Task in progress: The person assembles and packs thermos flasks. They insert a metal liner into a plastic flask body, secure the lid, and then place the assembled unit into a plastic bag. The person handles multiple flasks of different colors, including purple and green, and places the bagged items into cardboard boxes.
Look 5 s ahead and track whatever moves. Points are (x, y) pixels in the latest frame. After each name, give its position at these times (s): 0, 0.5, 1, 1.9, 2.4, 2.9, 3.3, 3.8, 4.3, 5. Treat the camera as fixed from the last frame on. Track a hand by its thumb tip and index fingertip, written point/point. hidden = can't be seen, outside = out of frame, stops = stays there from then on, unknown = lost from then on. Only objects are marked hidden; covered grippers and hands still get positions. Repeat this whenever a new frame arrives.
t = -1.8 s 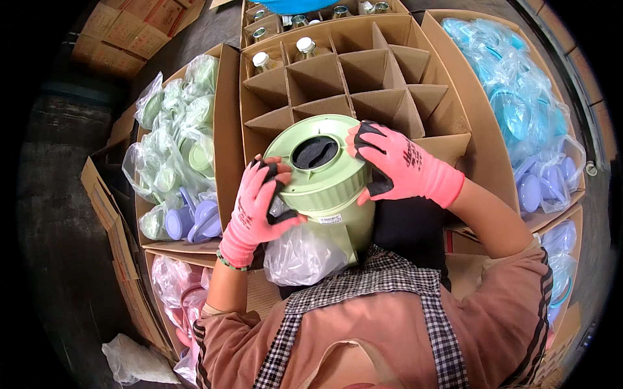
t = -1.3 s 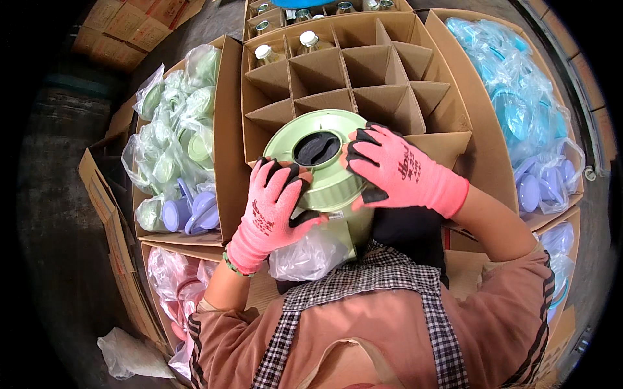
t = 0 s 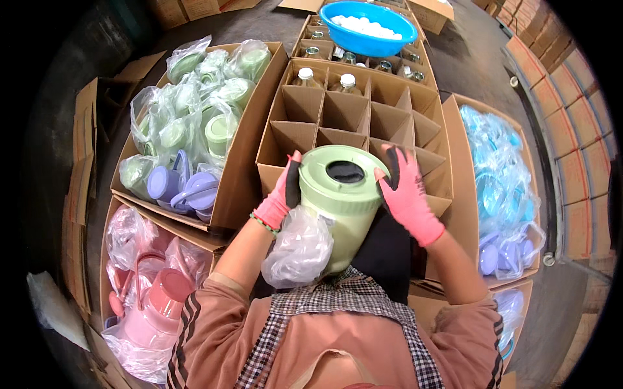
green thermos flask: (338, 212) (340, 213) (342, 232) stops
clear plastic bag: (297, 250) (297, 250) (311, 258) (345, 191) (379, 181) (348, 70) (435, 111) (380, 142) (400, 161) (329, 109)
left hand: (295, 152)/(322, 155) (310, 172)/(327, 161) (299, 279)/(304, 249) (340, 268)/(346, 269) (278, 147)/(268, 116) (363, 193)/(357, 164) (373, 157)/(372, 117) (296, 127)/(328, 86) (310, 256)/(312, 259) (306, 213)/(323, 202)
right hand: (376, 171)/(382, 154) (346, 183)/(355, 189) (344, 263)/(338, 263) (396, 244)/(382, 230) (427, 246)/(434, 200) (391, 238)/(415, 169) (412, 190)/(413, 170) (375, 238)/(370, 209) (485, 152)/(449, 121) (411, 138)/(405, 120)

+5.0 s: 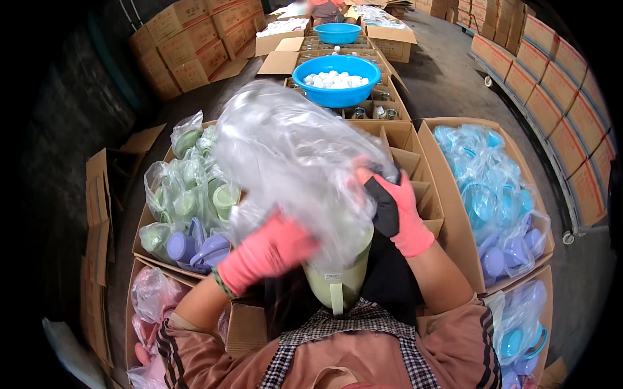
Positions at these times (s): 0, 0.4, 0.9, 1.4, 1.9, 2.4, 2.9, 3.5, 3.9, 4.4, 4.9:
green thermos flask: (336, 261) (336, 261) (336, 261) (336, 261) (336, 261) (330, 253) (298, 236) (304, 218) (407, 224) (416, 216) (533, 253)
clear plastic bag: (297, 170) (320, 148) (333, 159) (324, 171) (330, 220) (310, 224) (270, 166) (284, 182) (393, 197) (411, 186) (538, 255)
bagged blue thermos flask: hidden hidden hidden hidden hidden (511, 340) (511, 340) (511, 340) (511, 340) (511, 340) (520, 361)
left hand: (299, 255)/(310, 244) (305, 204)/(305, 190) (284, 193)/(287, 182) (289, 196)/(288, 187) (291, 315)/(296, 308) (334, 297)/(330, 296) (229, 263)/(226, 254) (266, 263)/(267, 251) (337, 253)/(344, 240) (344, 220)/(347, 215) (546, 217)/(548, 199)
right hand: (361, 177)/(357, 164) (319, 250)/(322, 210) (365, 207)/(355, 190) (365, 212)/(363, 207) (364, 251)/(355, 243) (356, 244)/(357, 236) (341, 258)/(331, 243) (337, 313)/(347, 291) (388, 308)/(401, 301) (482, 370)/(483, 372) (506, 386)/(510, 382)

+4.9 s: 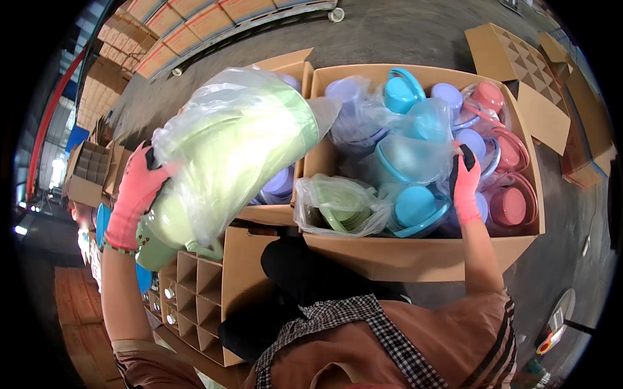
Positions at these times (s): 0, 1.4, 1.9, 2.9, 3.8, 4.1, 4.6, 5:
green thermos flask: (226, 165) (264, 176) (262, 197) (287, 151) (318, 149) (326, 148) (328, 147) (331, 145)
clear plastic bag: (238, 146) (280, 159) (270, 173) (345, 145) (361, 148) (359, 156) (357, 165) (355, 168)
bagged blue thermos flask: (419, 141) (417, 141) (412, 147) (429, 149) (427, 140) (419, 144) (419, 151) (416, 149)
left hand: (174, 164)/(167, 146) (208, 193)/(199, 168) (212, 230)/(199, 207) (323, 143)/(332, 125) (370, 193)/(382, 179) (408, 182)/(396, 168) (377, 177)/(381, 177) (379, 178)/(379, 177)
right hand: (459, 152)/(457, 144) (463, 133)/(465, 125) (351, 177)/(357, 174) (385, 155)/(388, 157) (438, 140)/(442, 136) (398, 172)/(394, 174) (409, 168)/(413, 163) (427, 166)/(422, 173)

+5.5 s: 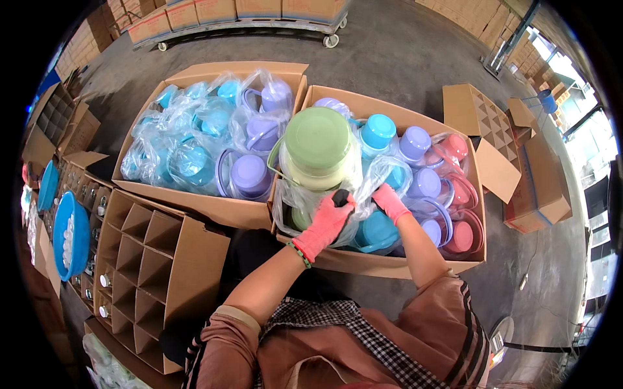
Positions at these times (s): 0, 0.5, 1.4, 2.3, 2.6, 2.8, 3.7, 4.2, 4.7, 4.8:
green thermos flask: (321, 156) (325, 166) (332, 158) (398, 166) (408, 177) (407, 181) (361, 147) (325, 173) (321, 164) (321, 164)
clear plastic bag: (336, 183) (333, 202) (326, 196) (384, 173) (391, 179) (392, 178) (340, 157) (319, 184) stops
bagged blue thermos flask: (387, 177) (390, 178) (384, 176) (384, 176) (384, 176) (384, 176) (384, 176) (384, 176) (374, 170) (380, 172)
left hand: (354, 204)/(352, 202) (281, 186)/(282, 189) (309, 148)/(304, 147) (304, 180)/(301, 174) (310, 160)/(312, 153) (326, 166)/(316, 162) (318, 126)/(324, 132) (326, 217)/(319, 189) (321, 222)/(312, 187) (318, 226)/(307, 190)
right hand: (367, 188)/(367, 184) (397, 187)/(393, 189) (351, 190)/(364, 172) (428, 202)/(428, 197) (441, 220)/(442, 213) (445, 223)/(447, 215) (378, 179)/(377, 173) (327, 203)/(325, 192) (375, 175)/(390, 161) (365, 199)/(381, 182)

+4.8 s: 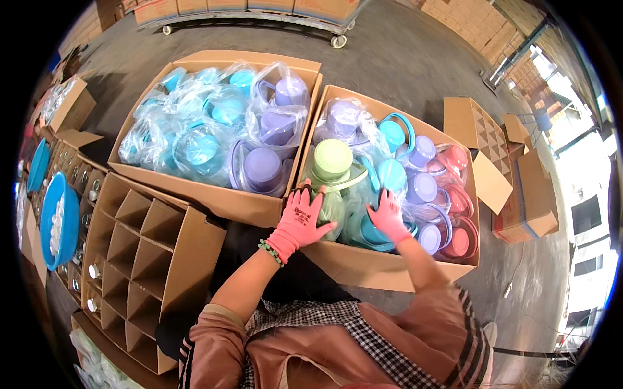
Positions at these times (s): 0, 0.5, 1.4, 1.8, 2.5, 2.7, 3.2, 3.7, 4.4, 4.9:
purple thermos flask: (342, 122) (342, 122) (342, 122) (342, 116) (350, 102) (274, 112) hidden outside (172, 347) (176, 361)
clear plastic bag: (341, 127) (341, 127) (341, 127) (342, 123) (351, 119) (319, 124) (98, 365) (171, 368) (212, 348) (212, 358)
left hand: (331, 225)/(323, 189) (339, 246)/(345, 218) (351, 214)/(338, 182) (349, 221)/(343, 203) (299, 239)/(295, 226) (254, 261)/(239, 243) (178, 369)/(120, 361) outside (227, 369)/(184, 354) (227, 374)/(186, 358)
right hand: (372, 202)/(388, 186) (390, 183)/(398, 180) (384, 143)/(399, 134) (361, 139)/(362, 126) (384, 104)/(390, 87) (414, 41)/(420, 5) unknown

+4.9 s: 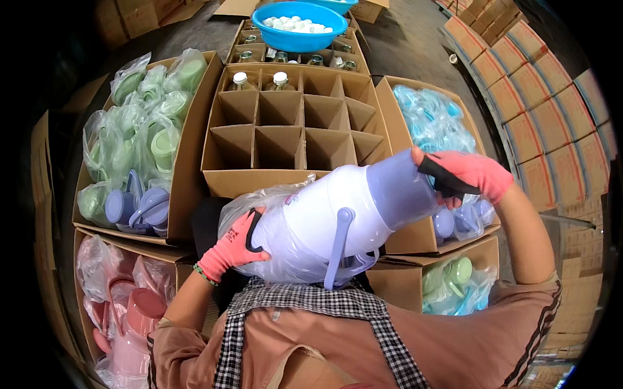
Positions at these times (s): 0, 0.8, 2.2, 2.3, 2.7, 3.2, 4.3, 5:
purple thermos flask: (331, 216) (336, 198) (298, 190) (287, 190) (295, 195) (297, 190) stops
clear plastic bag: (277, 238) (292, 229) (274, 251) stops
purple round flask base cap: hidden hidden (299, 142) (280, 140) (294, 145) (295, 141) (229, 102) (232, 101)
silver flask liner: (280, 84) (280, 84) (280, 84) (280, 84) (280, 84) (280, 84) (290, 81) (286, 65)
left hand: (270, 260)/(260, 209) (271, 222)/(268, 211) (215, 165)/(215, 142) (243, 140)/(238, 121) (279, 135)/(264, 118) (272, 151)/(254, 121) (229, 113)/(227, 111) (216, 119)/(223, 110)
right hand: (411, 170)/(426, 170) (360, 253)/(349, 247) (306, 236)/(308, 231) (341, 190)/(340, 178) (348, 138)/(341, 131) (353, 125)/(338, 125) (280, 76)/(289, 68) (290, 53)/(300, 40)

